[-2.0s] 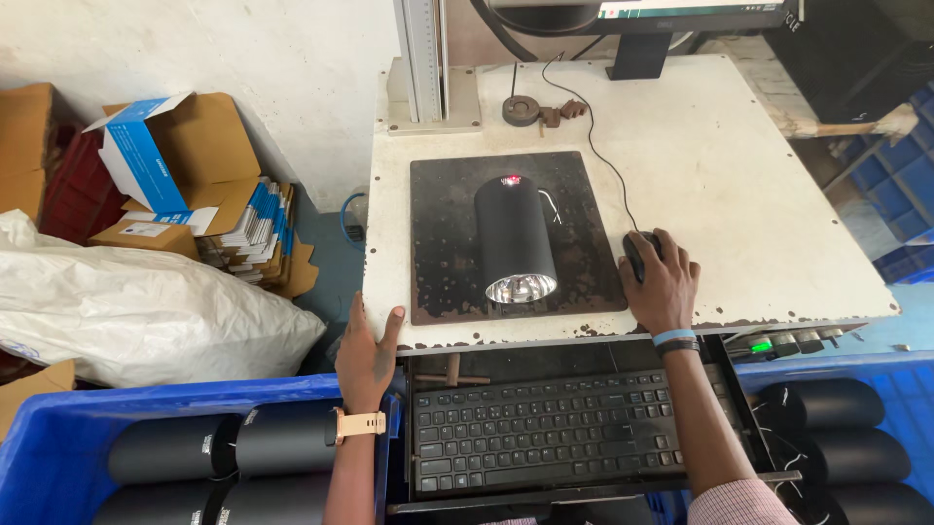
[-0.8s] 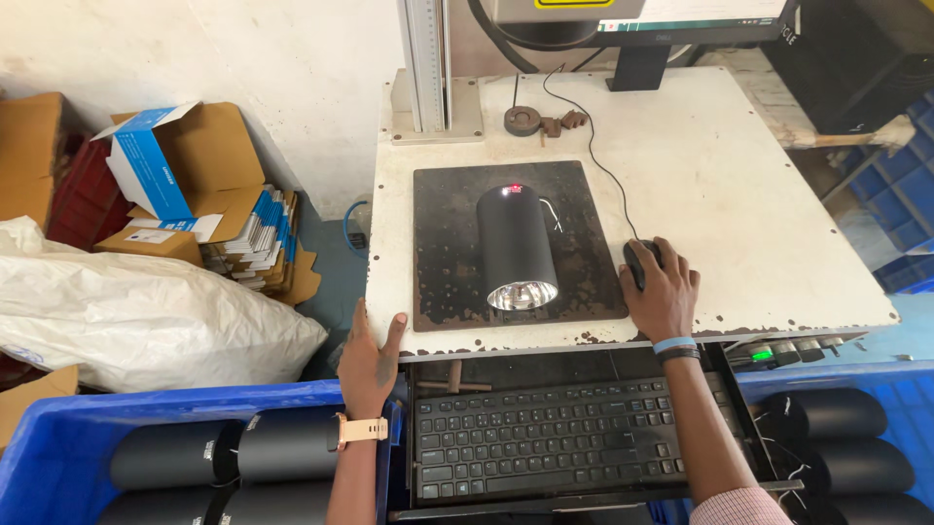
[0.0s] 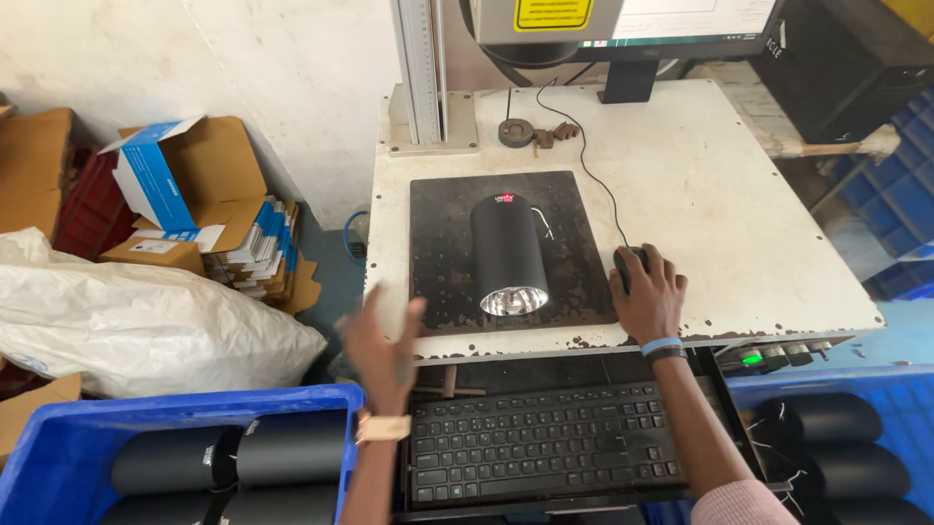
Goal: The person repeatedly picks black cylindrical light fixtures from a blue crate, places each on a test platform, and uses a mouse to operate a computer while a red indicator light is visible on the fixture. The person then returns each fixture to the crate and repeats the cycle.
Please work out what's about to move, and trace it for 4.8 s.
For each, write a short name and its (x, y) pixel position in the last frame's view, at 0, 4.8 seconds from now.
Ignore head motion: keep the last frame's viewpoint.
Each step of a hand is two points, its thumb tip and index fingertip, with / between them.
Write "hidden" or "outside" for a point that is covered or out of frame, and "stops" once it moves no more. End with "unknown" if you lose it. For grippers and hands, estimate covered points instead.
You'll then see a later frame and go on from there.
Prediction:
black wired computer mouse: (632, 270) (619, 316)
left hand: (425, 301)/(381, 282) (429, 426)/(410, 369)
right hand: (614, 274)/(623, 250) outside

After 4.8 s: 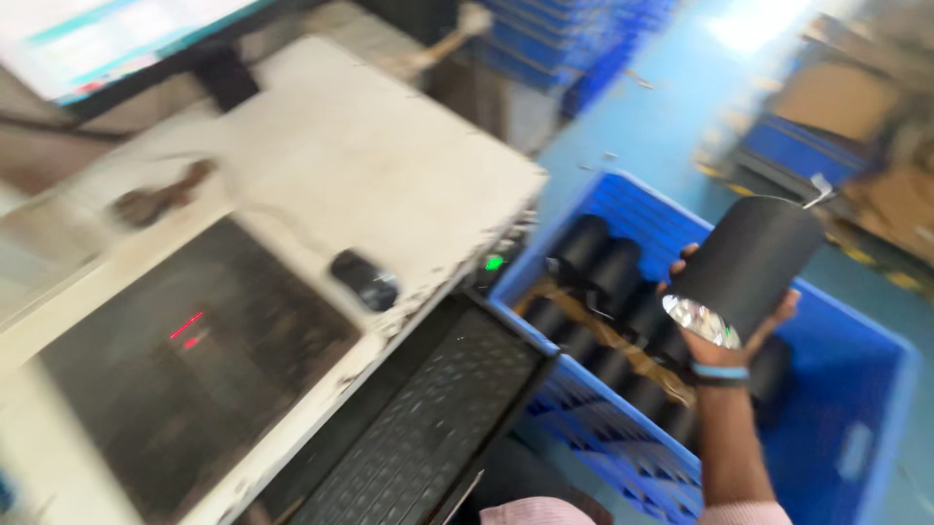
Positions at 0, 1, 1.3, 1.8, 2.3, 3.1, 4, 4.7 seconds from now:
black cylindrical light fixture: (743, 271) (210, 364) (219, 359) stops
left hand: (304, 490)/(243, 467) (247, 406)/(188, 397) (248, 405)/(195, 395) (244, 404)/(192, 393) (247, 406)/(198, 394) outside outside outside
right hand: (793, 298)/(721, 243) (230, 378)/(236, 299) (281, 374)/(255, 314) (282, 368)/(252, 311) (287, 370)/(253, 312) (369, 283)/(348, 248) (362, 284)/(345, 250) (361, 284)/(346, 248)

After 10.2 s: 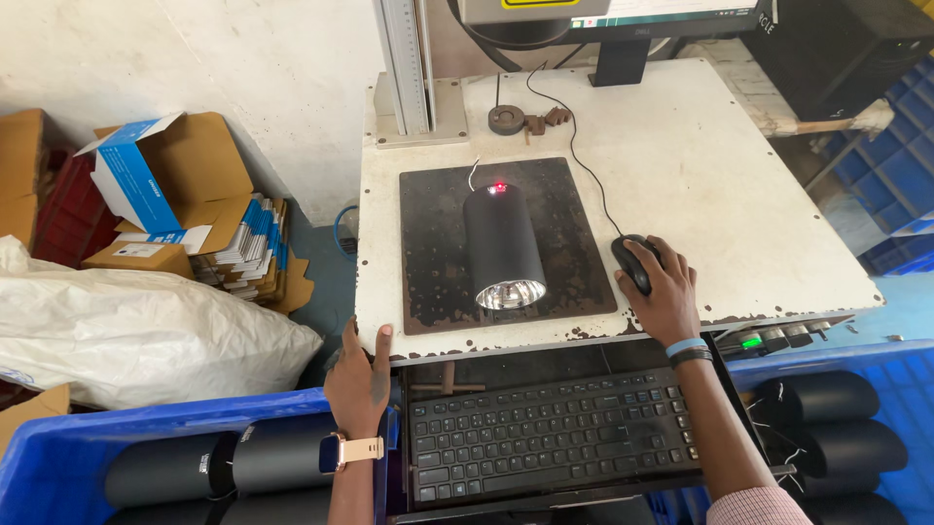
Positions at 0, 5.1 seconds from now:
left hand: (388, 330)/(354, 319) outside
right hand: (619, 276)/(630, 242) (601, 312)/(604, 286)

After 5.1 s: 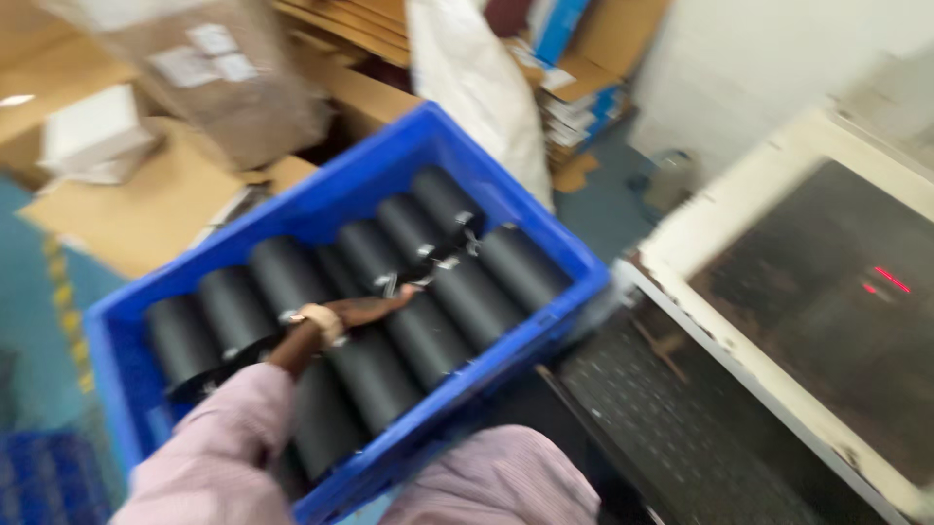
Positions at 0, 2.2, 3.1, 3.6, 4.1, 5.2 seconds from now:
black cylindrical light fixture: hidden outside (802, 292) (822, 297) (827, 295) (820, 291)
left hand: (405, 295)/(400, 303) (614, 308)/(607, 278) (750, 317)/(757, 269) (776, 314)/(780, 270) (775, 314)/(785, 264) (763, 312)/(772, 260)
right hand: (868, 441)/(907, 427) outside (800, 279)/(886, 287) (797, 348)/(892, 325) (797, 347)/(900, 323) (796, 340)/(890, 318)

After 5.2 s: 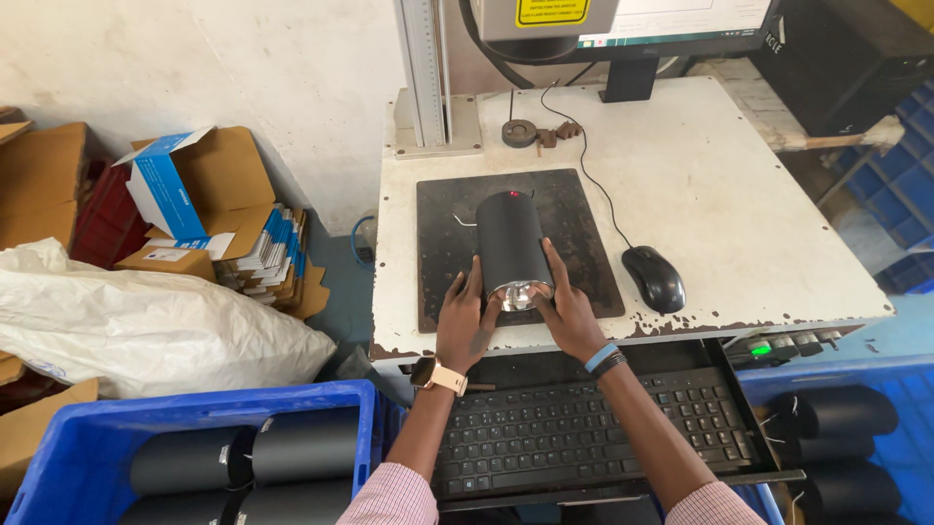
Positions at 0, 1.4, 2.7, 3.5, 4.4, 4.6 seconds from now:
black wired computer mouse: (654, 279) (654, 279) (640, 275) (642, 272) (639, 267) (636, 266)
left hand: (498, 294)/(473, 256) (511, 298)/(465, 254) (450, 487)/(432, 449) (383, 326)/(361, 335) (368, 328)/(369, 331) (369, 327)/(371, 337)
right hand: (530, 293)/(551, 239) (617, 452)/(624, 438) (624, 276)/(631, 258) (627, 283)/(630, 252) (620, 275)/(627, 243) (621, 276)/(626, 243)

